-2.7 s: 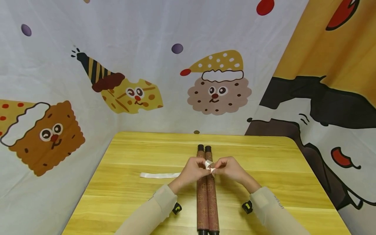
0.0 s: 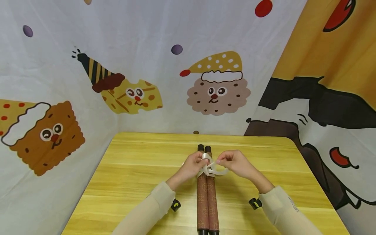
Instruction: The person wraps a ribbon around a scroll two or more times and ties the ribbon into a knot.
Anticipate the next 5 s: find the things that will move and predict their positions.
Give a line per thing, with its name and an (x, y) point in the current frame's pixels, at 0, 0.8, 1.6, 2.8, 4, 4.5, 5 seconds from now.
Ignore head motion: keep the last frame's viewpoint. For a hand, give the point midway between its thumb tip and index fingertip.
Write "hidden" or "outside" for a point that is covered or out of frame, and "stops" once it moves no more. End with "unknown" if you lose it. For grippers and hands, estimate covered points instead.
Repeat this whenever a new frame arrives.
left hand: (209, 161) (211, 164) (210, 162) (211, 160) (205, 175) (207, 170) (210, 169)
right hand: (218, 164) (216, 169) (249, 162) (208, 167) (215, 168) stops

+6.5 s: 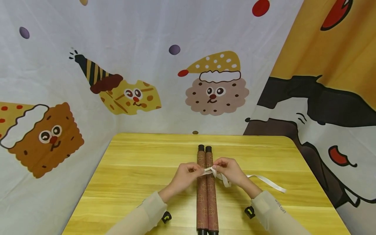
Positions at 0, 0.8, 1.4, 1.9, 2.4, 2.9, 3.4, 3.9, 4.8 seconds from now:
white satin ribbon: (210, 171) (208, 172) (206, 173) (205, 174) stops
left hand: (205, 173) (191, 172) (182, 174) (170, 176) (165, 180) (163, 180) (160, 179) (162, 178) (191, 179)
right hand: (214, 168) (221, 169) (226, 171) (237, 171) (246, 172) (249, 176) (246, 176) (247, 175) (241, 175)

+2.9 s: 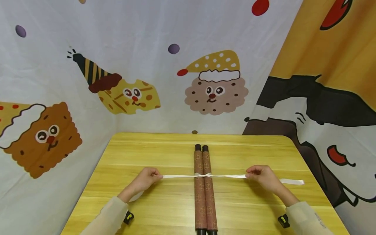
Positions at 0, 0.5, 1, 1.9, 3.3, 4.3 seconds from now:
left hand: (162, 179) (159, 178) (161, 178) (190, 179) (190, 168) (194, 168)

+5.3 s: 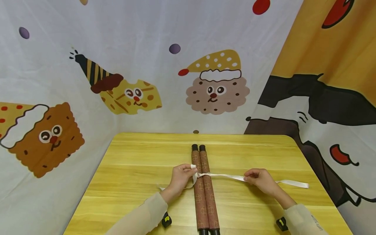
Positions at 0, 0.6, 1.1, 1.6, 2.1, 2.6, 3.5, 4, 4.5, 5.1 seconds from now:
right hand: (245, 179) (255, 178) (286, 181) (303, 190) (301, 189) unknown

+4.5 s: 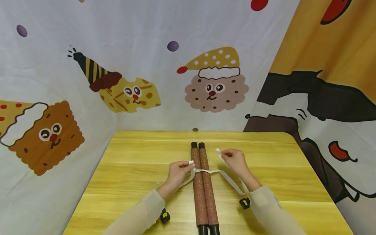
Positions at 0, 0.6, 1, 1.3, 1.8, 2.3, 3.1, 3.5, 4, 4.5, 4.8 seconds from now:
left hand: (195, 165) (195, 166) (195, 167) (196, 167) (199, 166) (194, 166) (191, 169) (189, 168) (184, 168) (194, 180) (205, 188)
right hand: (222, 154) (200, 152) (192, 155) (196, 156) (195, 164) (195, 165) (196, 165) (197, 165) (198, 164) stops

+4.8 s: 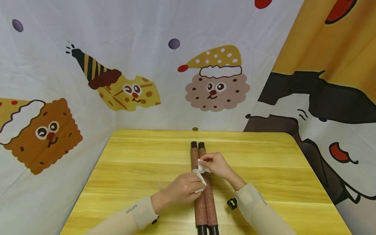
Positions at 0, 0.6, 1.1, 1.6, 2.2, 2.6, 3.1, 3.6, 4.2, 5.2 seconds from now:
left hand: (205, 189) (218, 199) (199, 175) (203, 170) (202, 169) (201, 170) (199, 169) (197, 170) stops
right hand: (200, 162) (198, 166) (198, 167) (197, 168) (199, 169) (201, 185) (211, 188) (229, 184) (240, 178) (254, 175)

